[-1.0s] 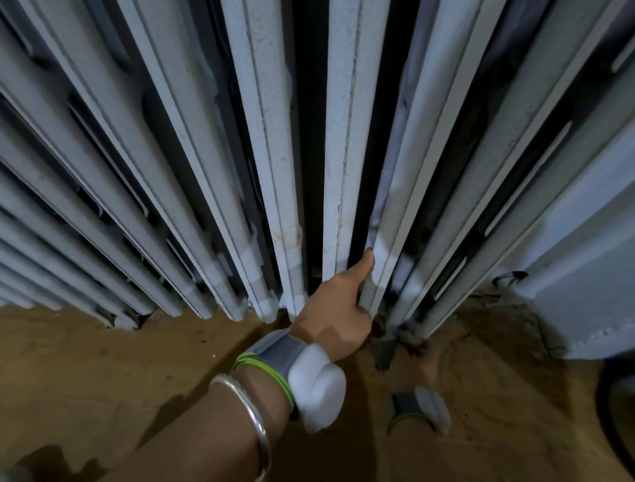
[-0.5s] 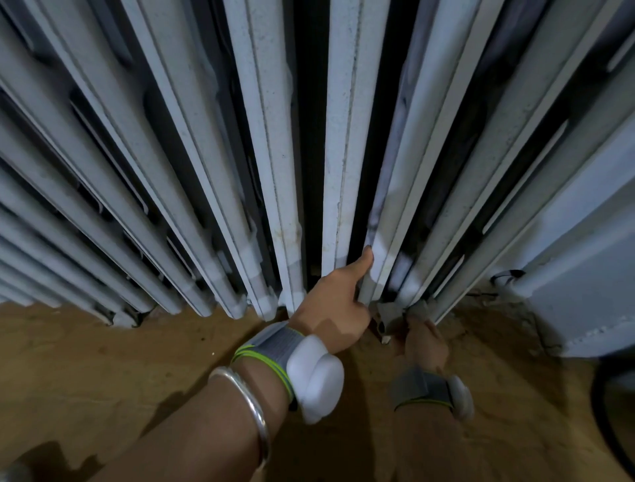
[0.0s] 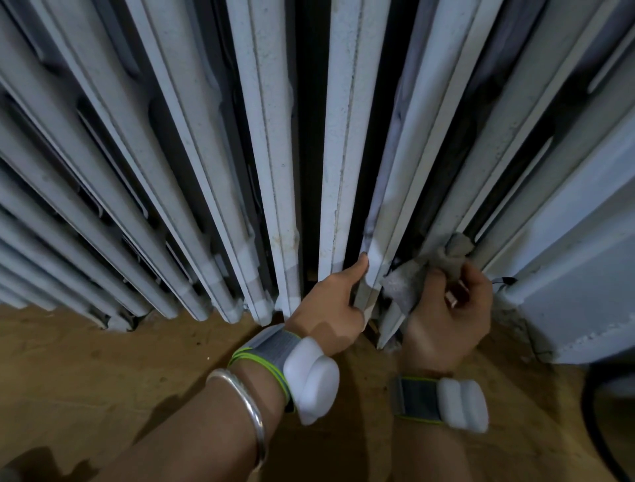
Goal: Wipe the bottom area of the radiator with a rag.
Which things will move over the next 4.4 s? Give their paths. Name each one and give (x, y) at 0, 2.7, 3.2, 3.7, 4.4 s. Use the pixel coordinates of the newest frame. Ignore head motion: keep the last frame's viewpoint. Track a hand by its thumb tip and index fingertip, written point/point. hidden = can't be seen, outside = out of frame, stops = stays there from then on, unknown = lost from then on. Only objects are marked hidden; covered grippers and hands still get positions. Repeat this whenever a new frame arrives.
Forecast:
grey rag: (422, 270) (463, 292) (448, 330) (574, 361) hidden
left hand: (354, 306)/(363, 248) (396, 311)/(416, 253) (369, 313)/(390, 260) (506, 293)/(475, 315) unknown
right hand: (443, 270)/(458, 262) (472, 295)/(491, 281) (463, 331)/(455, 322) (626, 304)/(585, 312) unknown

